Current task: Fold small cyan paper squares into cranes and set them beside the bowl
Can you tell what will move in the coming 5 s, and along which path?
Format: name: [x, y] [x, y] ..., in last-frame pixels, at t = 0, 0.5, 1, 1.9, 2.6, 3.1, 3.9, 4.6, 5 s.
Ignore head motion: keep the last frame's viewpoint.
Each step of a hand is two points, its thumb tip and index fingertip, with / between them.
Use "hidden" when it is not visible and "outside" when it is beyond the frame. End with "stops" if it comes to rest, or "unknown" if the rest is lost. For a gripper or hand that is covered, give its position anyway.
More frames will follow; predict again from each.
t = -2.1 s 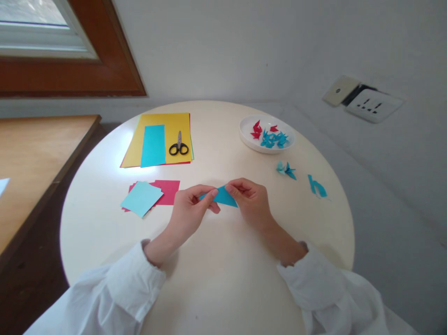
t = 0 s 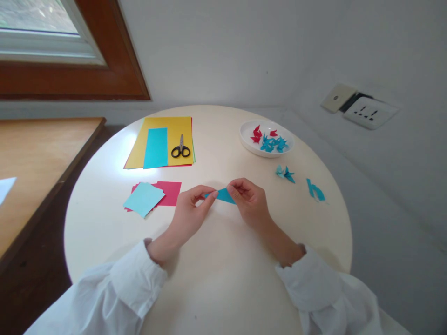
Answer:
left hand: [218, 193]/[218, 196] [217, 193]/[217, 196] [212, 197]/[218, 198] [215, 197]/[220, 197] [217, 199]/[220, 200] [208, 188]/[210, 192] [217, 197]/[217, 200] [214, 198]/[219, 200] [217, 200]/[220, 204]
right hand: [227, 187]/[227, 191] [228, 187]/[228, 192] [232, 192]/[228, 194] [229, 196]/[226, 199] [224, 197]/[223, 200] [247, 178]/[246, 179] [230, 190]/[231, 194] [226, 195]/[223, 191] [225, 197]/[224, 202]

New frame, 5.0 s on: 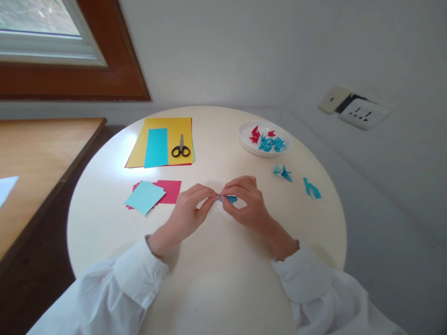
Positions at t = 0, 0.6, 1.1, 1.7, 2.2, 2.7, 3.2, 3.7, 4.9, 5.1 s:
small cyan paper square: [228, 198] [223, 189] [220, 202] [241, 186] [226, 196] [225, 200] [223, 194] [231, 191] [219, 199] [219, 196]
left hand: [217, 198]/[220, 202] [210, 191]/[212, 194] [215, 199]/[218, 202] [203, 195]/[206, 198] [213, 193]/[215, 197] [212, 195]/[216, 199] [209, 192]/[213, 195] [205, 194]/[208, 199] [219, 194]/[215, 203] [220, 194]/[218, 200]
right hand: [225, 195]/[223, 199] [248, 179]/[246, 179] [224, 195]/[224, 201] [245, 179]/[243, 185] [229, 190]/[226, 190] [234, 189]/[234, 195] [227, 191]/[226, 193] [234, 186]/[235, 191] [224, 192]/[220, 192] [226, 189]/[223, 194]

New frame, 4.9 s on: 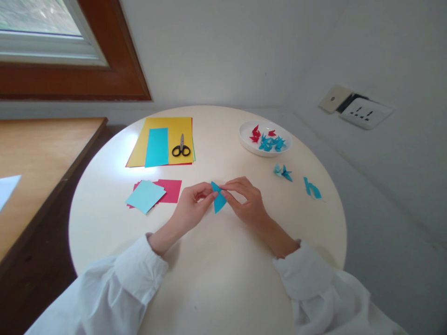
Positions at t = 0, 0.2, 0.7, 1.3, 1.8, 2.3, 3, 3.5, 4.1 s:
small cyan paper square: [219, 198] [219, 195] [221, 205] [215, 193] [214, 195] [213, 188] [212, 188] [213, 188] [215, 194]
left hand: [219, 194]/[214, 202] [219, 193]/[218, 199] [221, 198]/[215, 206] [215, 187]/[210, 195] [214, 188]/[212, 193] [211, 186]/[210, 190] [210, 186]/[208, 190] [211, 187]/[210, 191] [206, 191]/[211, 175]

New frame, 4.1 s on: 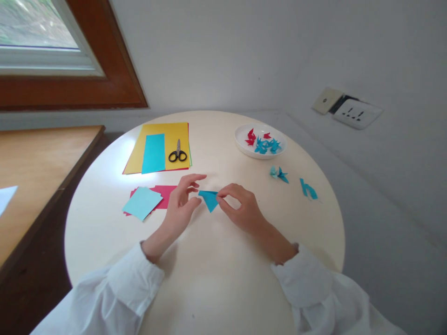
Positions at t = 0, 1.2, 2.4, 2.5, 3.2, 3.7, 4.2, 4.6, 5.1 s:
small cyan paper square: [210, 199] [217, 208] [216, 209] [216, 206] [222, 199] [219, 193] [225, 196] [221, 199] [221, 203]
left hand: [201, 196]/[206, 180] [213, 201]/[214, 208] [208, 202]/[209, 208] [207, 203]/[208, 208] [214, 201]/[217, 194] [210, 198]/[212, 194] [212, 200]/[215, 198] [213, 193]/[213, 196] [213, 193]/[213, 200]
right hand: [220, 197]/[218, 201] [218, 200]/[217, 205] [217, 199]/[217, 206] [219, 198]/[219, 204] [222, 192]/[223, 197] [218, 196]/[216, 196] [217, 194]/[217, 198] [220, 191]/[222, 195] [221, 191]/[224, 193]

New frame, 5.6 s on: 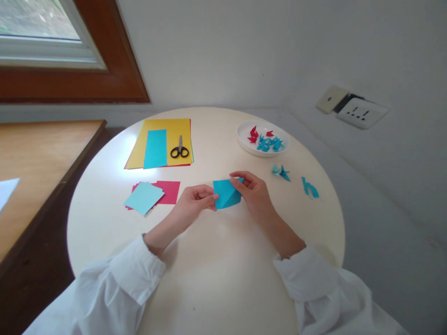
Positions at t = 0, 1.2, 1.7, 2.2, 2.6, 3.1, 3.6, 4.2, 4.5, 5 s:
small cyan paper square: [227, 193] [224, 198] [221, 199] [222, 199] [222, 201] [222, 202] [222, 200] stops
left hand: [220, 196]/[217, 199] [214, 190]/[209, 201] [206, 199]/[212, 192] [205, 208]/[212, 196] [204, 206]/[210, 196] [204, 206]/[210, 195] [203, 209]/[214, 195] [206, 212]/[211, 205] [206, 212]/[212, 205] [208, 216]/[214, 197]
right hand: [230, 180]/[230, 176] [225, 190]/[225, 194] [223, 191]/[225, 197] [224, 191]/[226, 196] [226, 189]/[229, 196] [227, 190]/[230, 197] [226, 190]/[229, 195] [227, 191]/[230, 196] stops

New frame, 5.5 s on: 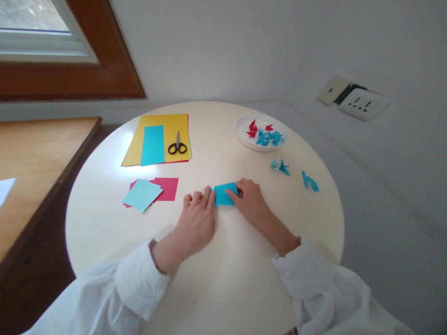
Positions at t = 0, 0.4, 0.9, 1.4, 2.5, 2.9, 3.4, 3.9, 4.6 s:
small cyan paper square: [225, 194] [226, 192] [226, 192] [227, 191] [231, 190] [233, 189] [230, 179] [199, 177] [201, 179]
narrow cyan paper strip: hidden hidden [215, 194] [215, 193] [216, 195] [217, 197] [217, 197] [214, 194] [304, 182]
left hand: [206, 214]/[213, 192] [208, 215]/[219, 196] [208, 216]/[219, 197] [208, 217]/[222, 198] [206, 221]/[224, 202] [206, 221]/[225, 204] [216, 186]/[218, 189] [203, 178]/[202, 182] [205, 180]/[203, 183]
right hand: [227, 190]/[234, 196] [229, 187]/[233, 191] [230, 187]/[233, 190] [229, 187]/[234, 191] [236, 189]/[241, 196] [238, 188]/[243, 194] [235, 180]/[243, 189] [222, 214]/[212, 205] [303, 199]/[295, 188]

